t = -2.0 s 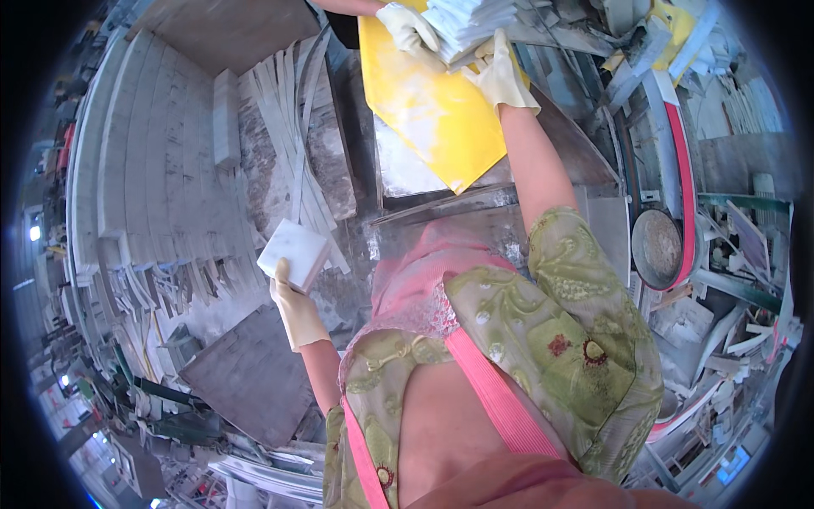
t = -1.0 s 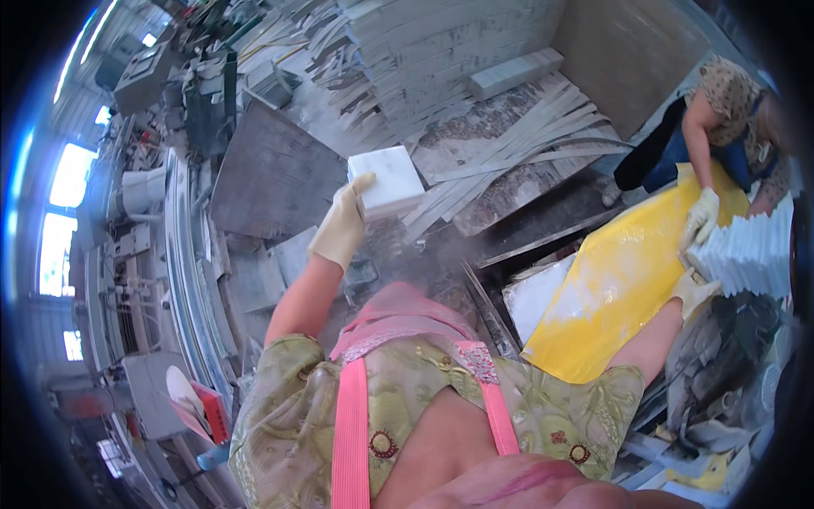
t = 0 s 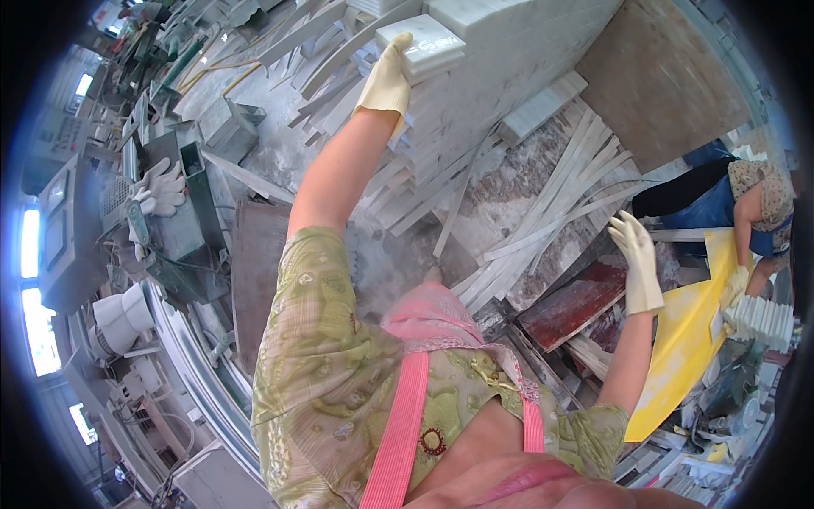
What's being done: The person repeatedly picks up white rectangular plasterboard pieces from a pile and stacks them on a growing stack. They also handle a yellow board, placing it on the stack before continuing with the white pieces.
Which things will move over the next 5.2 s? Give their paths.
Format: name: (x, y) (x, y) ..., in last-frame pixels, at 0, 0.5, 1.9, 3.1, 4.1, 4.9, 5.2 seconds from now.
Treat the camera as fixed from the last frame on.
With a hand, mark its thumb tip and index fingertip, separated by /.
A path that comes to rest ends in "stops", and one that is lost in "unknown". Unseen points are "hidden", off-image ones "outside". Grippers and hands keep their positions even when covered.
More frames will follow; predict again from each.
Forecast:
left hand: (402, 35)/(415, 38) (409, 40)/(414, 50) (378, 41)/(377, 55) (376, 57)/(381, 54) (387, 60)/(387, 61) (400, 40)/(386, 37) (399, 44)/(390, 38)
right hand: (629, 224)/(622, 214) (532, 163)/(522, 158) (476, 21)/(486, 33) (490, 50)/(497, 49) (421, 90)/(435, 98) (449, 37)/(484, 45) (453, 41)/(485, 45)

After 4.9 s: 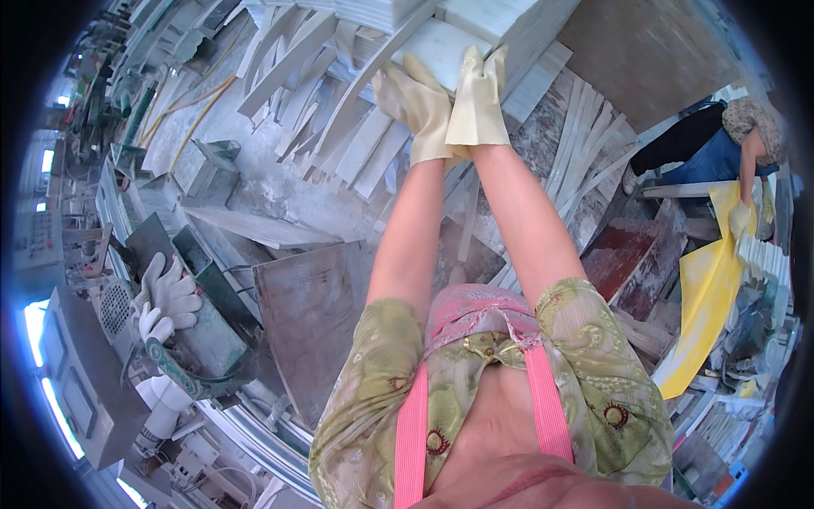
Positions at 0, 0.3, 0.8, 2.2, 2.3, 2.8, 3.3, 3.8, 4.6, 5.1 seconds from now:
stack of white square tiles: (439, 53) (445, 59) (452, 46) (488, 66) (493, 69) (485, 77) (454, 76) (433, 72) (447, 75) (476, 74)
left hand: (412, 56)/(390, 52) (411, 61)/(396, 53) (406, 50)/(392, 45) (414, 110)/(398, 83) (411, 100)/(396, 76) (419, 92)/(410, 82) (409, 70)/(399, 87) (399, 64)/(397, 77) (403, 77)/(398, 92) (394, 76)/(398, 75)
right hand: (473, 47)/(502, 48) (478, 52)/(505, 49) (509, 58)/(521, 61) (541, 92)/(537, 83) (503, 83)/(524, 69) (465, 67)/(493, 45) (516, 57)/(495, 50) unknown

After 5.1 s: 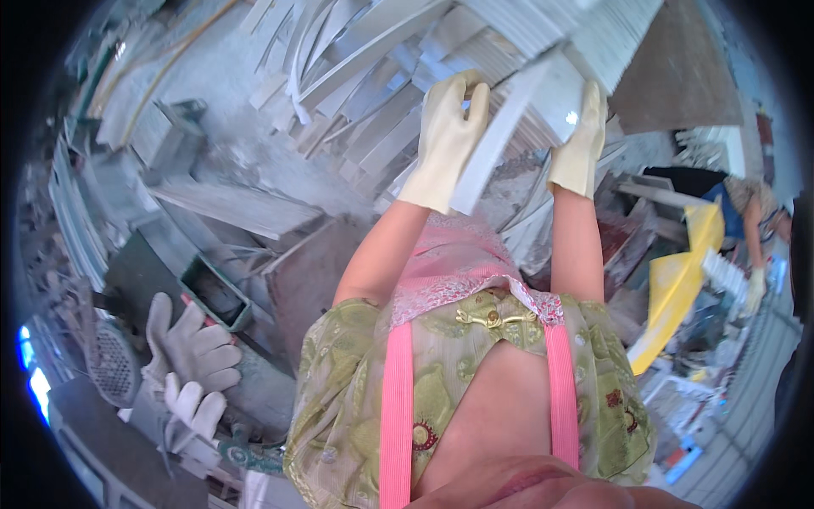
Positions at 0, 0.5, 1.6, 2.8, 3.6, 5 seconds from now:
left hand: (489, 89)/(484, 83) (511, 102)/(507, 82) (487, 88)/(483, 74) (394, 85)/(399, 85) (579, 424)/(577, 419) (635, 410)/(633, 405)
right hand: (595, 87)/(584, 76) (601, 90)/(580, 74) (599, 85)/(586, 73) (579, 255)/(571, 243) (505, 405)/(499, 401) (621, 406)/(626, 404)

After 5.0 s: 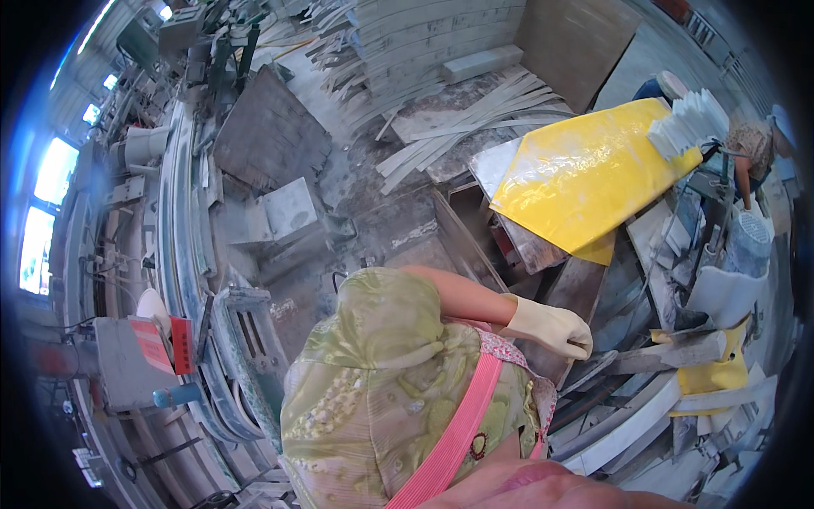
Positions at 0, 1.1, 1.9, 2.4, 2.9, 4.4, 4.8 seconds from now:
stack of white square tiles: hidden hidden hidden (568, 207) (507, 165) (538, 201) (525, 196)
left hand: (581, 358)/(580, 359) (582, 354)/(579, 354) (572, 341)/(568, 343) (583, 207)/(561, 218) (551, 186)/(535, 193) (559, 200)/(529, 207) (526, 186)/(522, 193)
right hand: (576, 434)/(587, 433) (575, 458)/(593, 459) (617, 458)/(617, 463) (562, 208)/(568, 219) (604, 320)/(614, 317) (518, 236)/(541, 215) (529, 227)/(561, 209)

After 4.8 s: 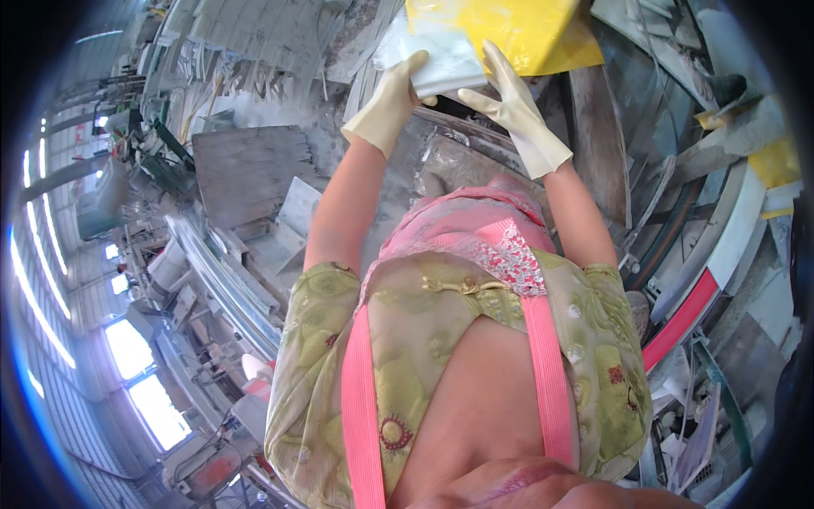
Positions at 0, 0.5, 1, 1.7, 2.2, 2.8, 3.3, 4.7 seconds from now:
stack of white square tiles: (435, 60) (294, 76) (231, 92) (195, 38) (202, 21) (201, 21) (193, 26) (189, 25)
left hand: (425, 52)/(435, 58) (283, 84)/(314, 69) (230, 103)/(251, 84) (191, 43)/(200, 36) (198, 23)/(209, 20) (201, 24)/(202, 35) (193, 30)/(199, 42) (189, 33)/(186, 31)
right hand: (459, 86)/(486, 44) (304, 93)/(309, 42) (225, 78)/(233, 56) (284, 28)/(289, 30) (267, 22)/(276, 24) (221, 13)/(228, 3) (198, 13)/(198, 13) (232, 0)/outside

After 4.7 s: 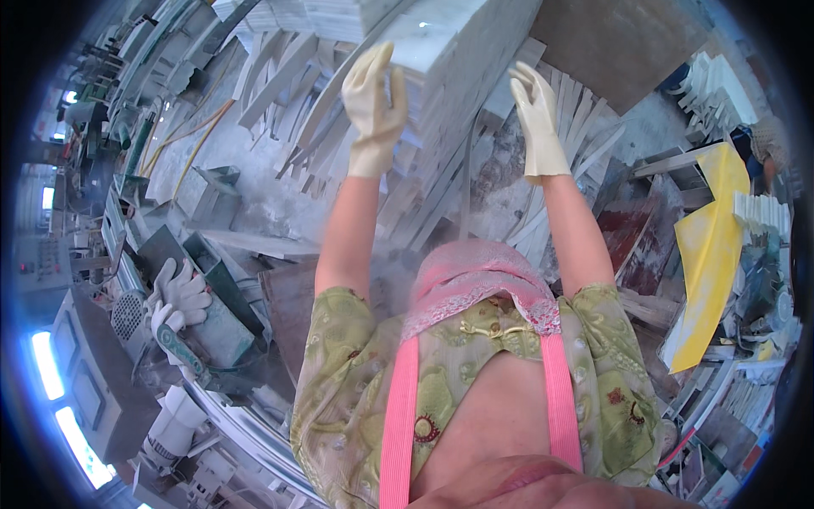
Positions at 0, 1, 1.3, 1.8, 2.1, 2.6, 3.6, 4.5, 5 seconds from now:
stack of white square tiles: (417, 42) (413, 45) (407, 48) (407, 48) (407, 48) (407, 41) (429, 66) (418, 48) hidden
single white square tile: hidden hidden hidden hidden hidden hidden (430, 55) (533, 22) (465, 23)
left hand: (402, 65)/(395, 50) (417, 90)/(391, 88) (397, 87)/(386, 87) (367, 81)/(364, 73) (390, 88)/(369, 72) (427, 79)/(392, 62) (429, 81)/(395, 67) (455, 182)/(454, 173) (363, 175)/(379, 162)
right hand: (509, 76)/(515, 60) (456, 41)/(439, 7) (557, 174)/(556, 163) (556, 307)/(547, 309) (577, 244)/(575, 237) (411, 55)/(418, 12) (457, 67)/(427, 41) (552, 15)/(543, 10) (483, 10)/outside

